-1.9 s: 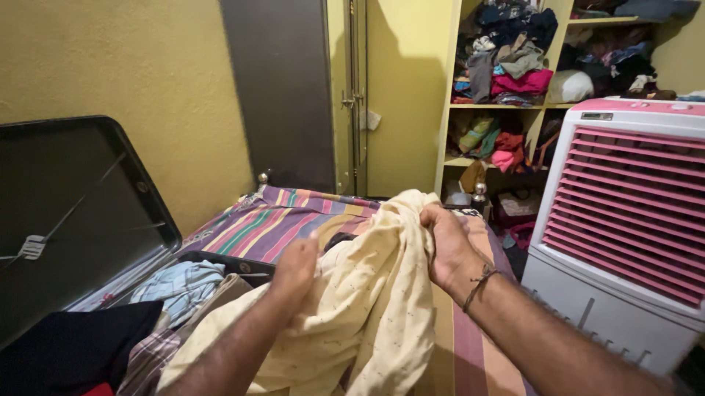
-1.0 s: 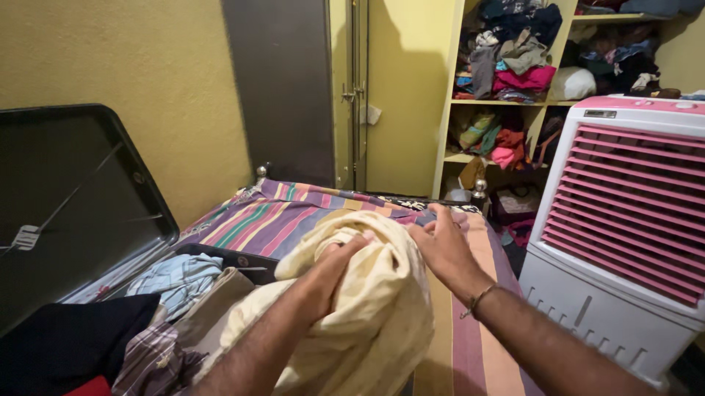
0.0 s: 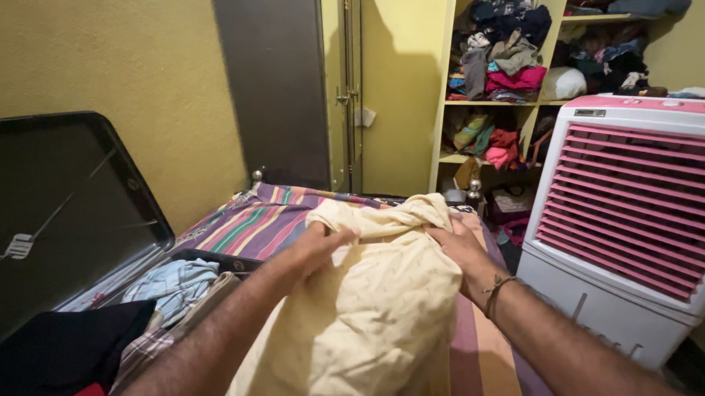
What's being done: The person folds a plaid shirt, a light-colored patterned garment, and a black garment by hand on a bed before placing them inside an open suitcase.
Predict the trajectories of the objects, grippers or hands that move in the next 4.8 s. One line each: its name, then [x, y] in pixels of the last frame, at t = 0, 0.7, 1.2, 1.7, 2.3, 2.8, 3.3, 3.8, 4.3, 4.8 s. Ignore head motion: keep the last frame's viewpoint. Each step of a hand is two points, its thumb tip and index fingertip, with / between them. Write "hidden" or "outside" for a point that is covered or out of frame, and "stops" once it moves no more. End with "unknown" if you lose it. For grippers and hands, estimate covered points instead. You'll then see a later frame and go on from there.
cream patterned shirt: [369, 297] [373, 311] [367, 316] [345, 293] [375, 310] [375, 321] [359, 304] [344, 294] [347, 316] [349, 327]
left hand: [352, 232]/[341, 234] [384, 240]/[381, 237] [388, 243]/[385, 243] [261, 168]/[266, 187] [346, 239]/[339, 228] [364, 263]/[364, 257] [384, 218]/[388, 214] [348, 269]/[296, 223] [345, 279]/[341, 270] [357, 267]/[366, 244]
right hand: [425, 227]/[417, 218] [386, 241]/[411, 209] [372, 293]/[380, 230] [446, 255]/[436, 238] [450, 249]/[442, 239] [397, 292]/[393, 255] [355, 277]/[371, 243] [375, 225]/[369, 222] [367, 244]/[411, 212] [364, 292]/[377, 244]

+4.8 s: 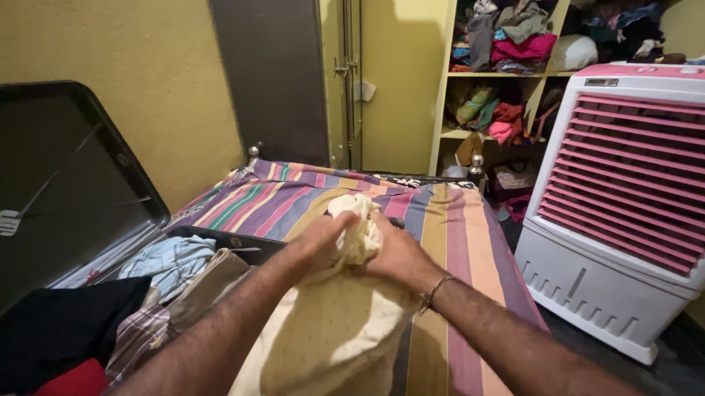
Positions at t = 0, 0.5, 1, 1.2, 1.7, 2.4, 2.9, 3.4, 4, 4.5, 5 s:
cream patterned shirt: [336, 308] [363, 281] [345, 265] [341, 267] [329, 283] [355, 292] [366, 238] [363, 246] [351, 250] [365, 222] [392, 221]
left hand: [345, 246]/[354, 223] [371, 322]/[310, 269] [318, 318]/[269, 287] [329, 289]/[299, 278] [352, 260]/[338, 251] [376, 303]/[331, 280] [354, 354]/[312, 305] [359, 363]/[317, 307] [354, 359]/[313, 305] [355, 358]/[315, 299] [355, 357]/[313, 299]
right hand: [350, 272]/[364, 222] [383, 249]/[385, 242] [377, 225]/[360, 237] [375, 224]/[354, 238] [366, 240]/[352, 253] [384, 272]/[368, 278] [393, 229]/[386, 223] [390, 249]/[406, 240] [346, 289]/[353, 255] [384, 233]/[386, 222] [401, 250]/[419, 244]

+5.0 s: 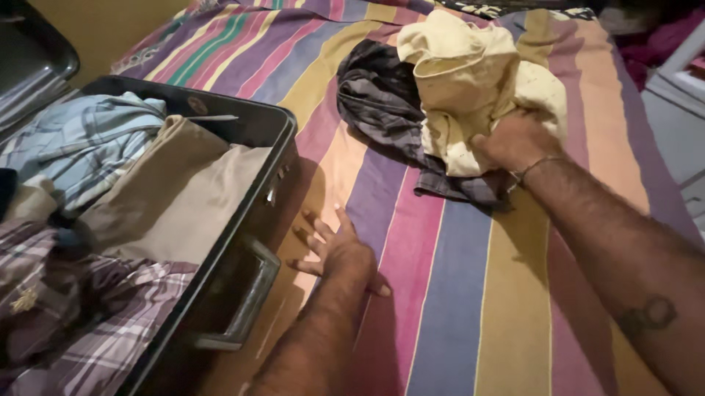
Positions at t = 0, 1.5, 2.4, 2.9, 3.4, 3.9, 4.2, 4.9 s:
cream patterned shirt: [476, 90] [482, 105] stops
black garment with red cuffs: [7, 189] [7, 189] [7, 189] outside outside [276, 153] [302, 145] [309, 155]
left hand: [393, 293]/[336, 205] [398, 293]/[338, 203] [160, 231]/[69, 186] [75, 199]/outside outside [339, 187]/[322, 180] [295, 155]/[253, 156] [261, 155]/[236, 148]
right hand: [477, 141]/[507, 132] [399, 263]/[414, 226] [405, 261]/[419, 226] [405, 260]/[419, 226] [407, 258]/[420, 223] [409, 262]/[422, 227] [409, 262]/[422, 227] [393, 256]/[410, 216]

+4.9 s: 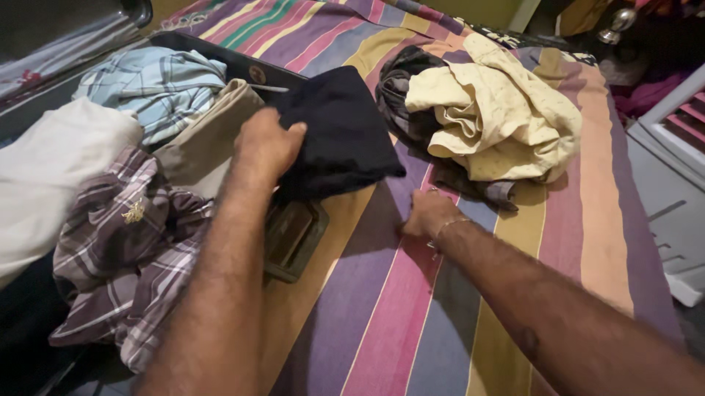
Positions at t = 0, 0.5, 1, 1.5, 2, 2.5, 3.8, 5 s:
black garment with red cuffs: [336, 134] [342, 133] [350, 158] [425, 212] [423, 196] [436, 218] [483, 228] [457, 258]
left hand: [304, 123]/[279, 115] [413, 134]/[398, 131] [457, 190]/[451, 200] [395, 193]/[359, 184] [428, 320]/[408, 296] [441, 214]/[404, 223] [449, 188]/[462, 179] [456, 211]/[453, 208]
right hand: [399, 234]/[418, 203] [394, 192]/[400, 198] [418, 169]/[408, 172] [465, 212]/[468, 217] [426, 262]/[418, 219] [460, 282]/[470, 274] [460, 134]/[490, 114] [497, 198]/[448, 200]

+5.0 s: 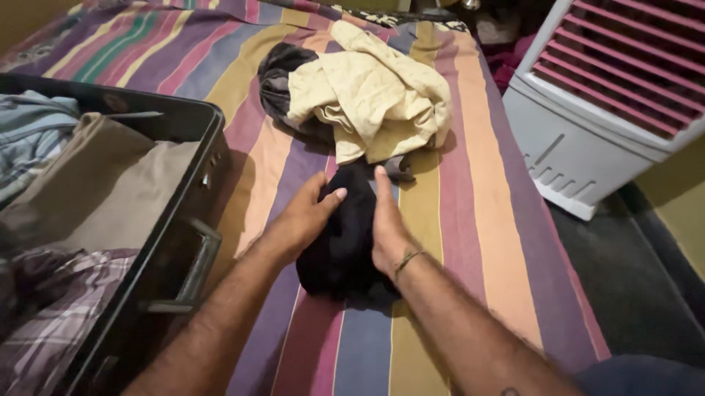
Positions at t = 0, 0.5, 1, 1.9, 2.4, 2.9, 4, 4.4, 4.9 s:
black garment with red cuffs: [347, 236] [357, 269] [335, 198] [344, 300] [377, 308] [370, 309] [374, 295] [372, 294] [339, 278]
left hand: [345, 192]/[345, 190] [383, 227]/[382, 219] [289, 211]/[306, 221] [338, 244]/[328, 208] [359, 264]/[367, 241] [367, 272]/[363, 250] [373, 241]/[369, 233] [350, 221]/[360, 196] [272, 182]/[275, 166]
right hand: [380, 170]/[343, 183] [362, 202]/[355, 204] [387, 189]/[362, 151] [380, 273]/[377, 236] [403, 225]/[370, 225] [389, 238]/[371, 245] [399, 221]/[387, 217] [366, 261]/[379, 253] [383, 271]/[389, 251]

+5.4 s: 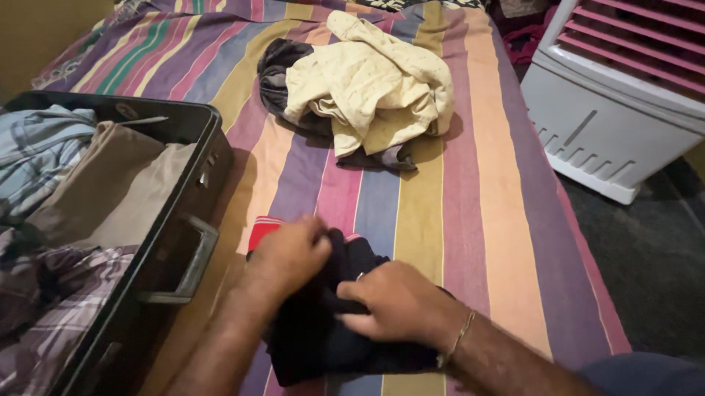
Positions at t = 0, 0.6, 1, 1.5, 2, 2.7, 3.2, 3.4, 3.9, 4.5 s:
black garment with red cuffs: [336, 308] [347, 316] [373, 283] [337, 265] [350, 263] [335, 228] [346, 258] [347, 270] [351, 273] [352, 232]
left hand: [327, 238]/[321, 224] [337, 290]/[321, 267] [327, 262]/[308, 239] [313, 232]/[314, 228] [283, 210]/[292, 210] [251, 194]/[253, 176] [267, 245]/[263, 219] [281, 263]/[242, 214] [290, 237]/[283, 233] [230, 192]/[219, 184]
right hand: [347, 322]/[348, 300] [358, 292]/[370, 270] [411, 205]/[412, 198] [338, 254]/[331, 255] [412, 310]/[445, 299] [422, 236]/[414, 224] [458, 305]/[441, 270] [422, 256]/[442, 235] [402, 232]/[410, 227] [553, 178]/[553, 162]

